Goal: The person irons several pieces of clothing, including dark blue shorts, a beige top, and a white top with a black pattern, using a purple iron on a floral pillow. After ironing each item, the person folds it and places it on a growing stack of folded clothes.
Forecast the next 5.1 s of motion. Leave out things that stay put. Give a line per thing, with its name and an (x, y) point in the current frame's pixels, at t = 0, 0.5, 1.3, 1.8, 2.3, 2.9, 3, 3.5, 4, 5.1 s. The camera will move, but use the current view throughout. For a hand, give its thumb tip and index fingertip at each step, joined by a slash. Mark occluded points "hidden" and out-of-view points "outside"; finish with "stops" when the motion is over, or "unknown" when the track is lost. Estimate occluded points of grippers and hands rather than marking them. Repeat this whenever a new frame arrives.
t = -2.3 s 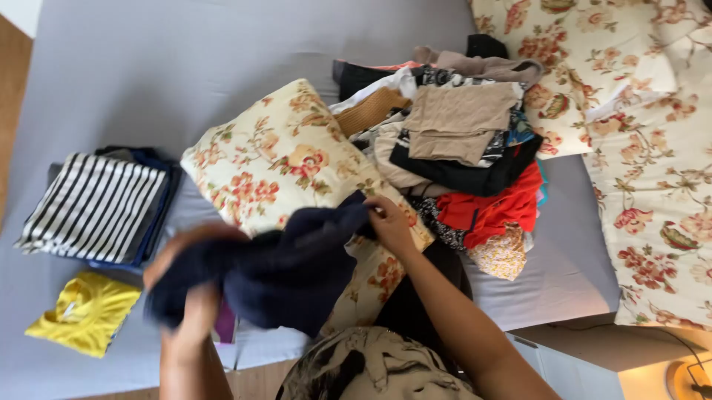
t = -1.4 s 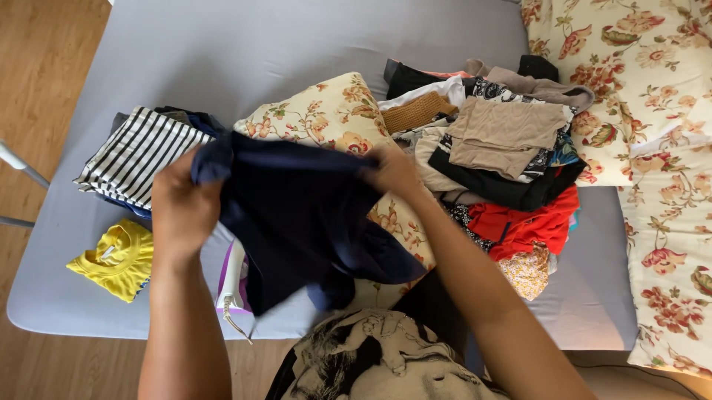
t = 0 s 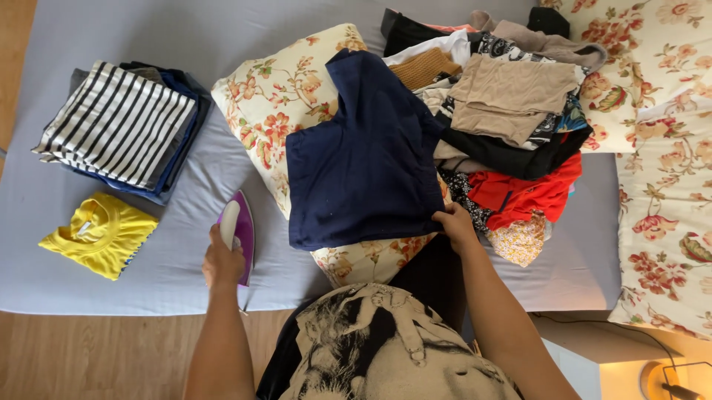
dark blue shorts: (365, 167) (368, 165) (380, 172) (366, 162) (372, 166) (369, 165) (373, 163) (370, 162) (375, 167) (365, 170)
purple and white iron: (236, 237) (328, 204) (339, 198) (352, 205) (338, 213) (342, 217) (344, 208) (367, 196) (295, 192) (248, 210)
left hand: (237, 247)/(217, 228) (331, 197)/(315, 181) (341, 197)/(331, 177) (361, 216)/(359, 191) (345, 217)/(343, 194) (354, 221)/(353, 199) (339, 215)/(363, 208) (397, 205)/(392, 183) (296, 171)/(277, 167) (247, 193)/(227, 195)
right hand: (434, 215)/(440, 211) (422, 211)/(421, 195) (436, 227)/(435, 184) (431, 225)/(432, 187) (432, 229)/(431, 186) (439, 228)/(439, 185) stops

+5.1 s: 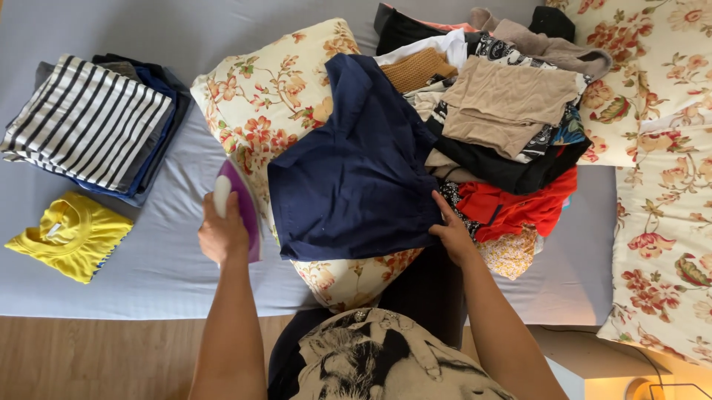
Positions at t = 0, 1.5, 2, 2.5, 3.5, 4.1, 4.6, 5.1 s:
dark blue shorts: (358, 172) (361, 210) (362, 203) (343, 195) (344, 183) (343, 195) (347, 197) (351, 192)
purple and white iron: (236, 211) (217, 230) (217, 230) (217, 230) (217, 230) (229, 150) (300, 144) (326, 139)
left hand: (235, 193)/(215, 194) (290, 225)/(277, 212) (298, 164)/(296, 153) (287, 181)/(278, 190) (232, 226)/(197, 216) (231, 150)/(200, 136) (301, 152)/(289, 136) (327, 153)/(330, 131)
right hand: (430, 231)/(432, 188) (426, 231)/(432, 230) (429, 217)/(437, 218) (361, 107)/(369, 107) (412, 161)/(437, 165) (400, 178)/(415, 179) (417, 174)/(427, 177) (415, 171)/(419, 173)

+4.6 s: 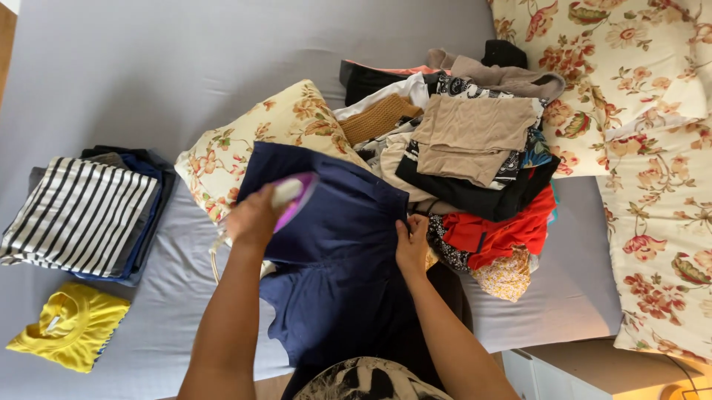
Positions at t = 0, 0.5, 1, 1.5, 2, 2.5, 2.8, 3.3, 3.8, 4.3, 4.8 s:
dark blue shorts: (332, 250) (335, 245) (336, 248) (334, 245) (333, 246) (326, 243) (323, 245) (333, 290) (362, 282) (347, 252) (358, 262)
purple and white iron: (280, 204) (303, 200) (325, 203) (266, 195) (282, 195) (219, 255) (216, 312) outside stops
left hand: (284, 210)/(270, 195) (308, 209)/(309, 187) (342, 212)/(329, 200) (276, 186)/(251, 186) (292, 200)/(272, 192) (227, 238)/(204, 252) (220, 289)/(205, 299) (324, 255)/(357, 220) (330, 253)/(359, 232) (321, 282)/(303, 252) (310, 291)/(300, 275)
right hand: (398, 219)/(409, 220) (396, 216)/(400, 216) (399, 214)/(403, 216) (399, 218)/(402, 220) (400, 218)/(402, 221) (389, 226)/(397, 228) (388, 256)/(394, 218) (385, 265)/(356, 253) (393, 204)/(389, 168) (379, 211)/(394, 172) (393, 202)/(405, 165)

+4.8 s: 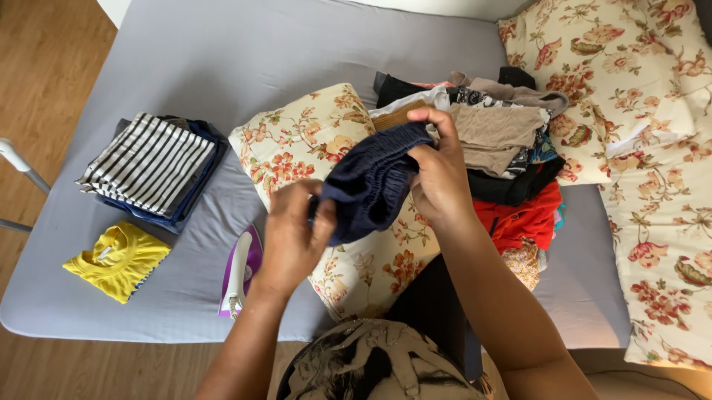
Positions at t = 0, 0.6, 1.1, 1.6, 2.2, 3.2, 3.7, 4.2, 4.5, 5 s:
dark blue shorts: (370, 183) (385, 179) (402, 204) (339, 145) (348, 220) (347, 228) (340, 233) (342, 231) (338, 216) (340, 230)
purple and white iron: (240, 273) (240, 273) (240, 273) (240, 273) (240, 273) (240, 273) (240, 273) (240, 273) (240, 273) (226, 188)
left hand: (331, 203)/(324, 192) (362, 197)/(367, 149) (283, 231)/(285, 208) (218, 182)/(227, 171) (290, 219)/(288, 214) (315, 169)/(308, 174) (294, 169)/(286, 174) (264, 185)/(255, 185) (236, 259)/(210, 257) (230, 231)/(208, 221)
right hand: (401, 146)/(412, 114) (386, 221)/(411, 109) (471, 174)/(473, 140) (433, 160)/(436, 132) (418, 201)/(427, 220) (410, 199)/(411, 211) (412, 207)/(412, 218) (415, 208)/(415, 220) (399, 210)/(420, 192) (411, 227)/(435, 222)

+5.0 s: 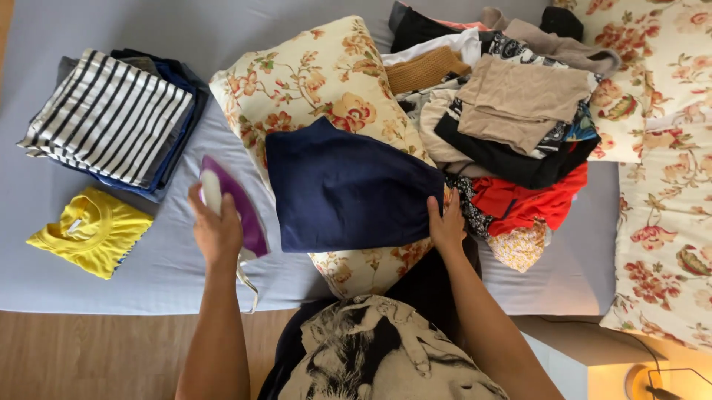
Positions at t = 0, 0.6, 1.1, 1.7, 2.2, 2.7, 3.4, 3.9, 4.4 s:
dark blue shorts: (350, 189) (359, 189) (356, 189) (358, 189) (352, 197) (360, 205) (370, 149) (356, 172) (363, 182)
purple and white iron: (231, 209) (321, 190) (300, 173) (279, 199) (231, 250) (231, 250) (231, 250) (231, 250) (239, 189)
left hand: (228, 196)/(201, 183) (324, 184)/(319, 164) (303, 162)/(285, 145) (286, 188)/(273, 172) (277, 176)/(256, 156) (315, 157)/(313, 141) (302, 218)/(310, 216) (237, 223)/(212, 212) (237, 176)/(214, 160)
right hand: (432, 196)/(456, 189) (438, 197)/(443, 199) (431, 197)/(435, 202) (436, 199)/(437, 204) (434, 198)/(439, 198) (431, 224)/(434, 203) (469, 172)/(470, 139) (436, 162)/(451, 172) (432, 188)/(441, 176)

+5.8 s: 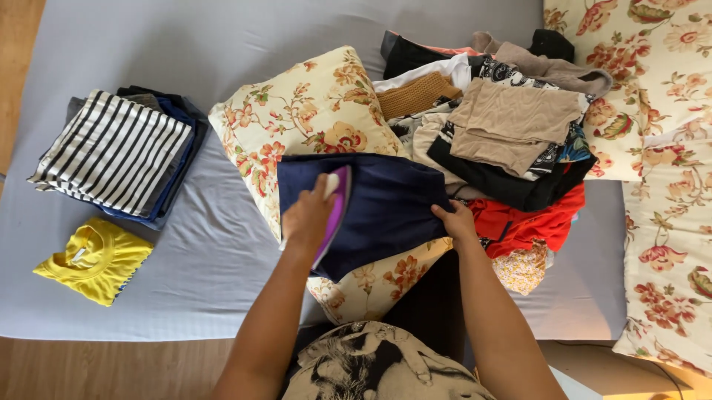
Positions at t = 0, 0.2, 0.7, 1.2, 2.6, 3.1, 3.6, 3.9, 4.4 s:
dark blue shorts: (365, 209) (360, 211) (354, 215) (360, 212) (346, 206) (350, 208) (147, 160) (53, 145) (81, 151)
purple and white iron: (328, 214) (282, 227) (236, 273) stops
left hand: (335, 197)/(323, 177) (287, 214)/(267, 197) (256, 233)/(231, 218) (362, 176)/(349, 148) (305, 221)/(298, 219) (322, 216)/(310, 218) (109, 189)/(92, 181) (65, 190)/(41, 196) (91, 197)/(47, 207)
right hand: (430, 206)/(440, 202) (428, 207)/(441, 203) (399, 242)/(404, 259) (394, 246)/(393, 245) (386, 202)/(388, 197) (382, 222)/(396, 225) (208, 137)/(224, 107) (148, 126)/(173, 82) (171, 162)/(178, 133)

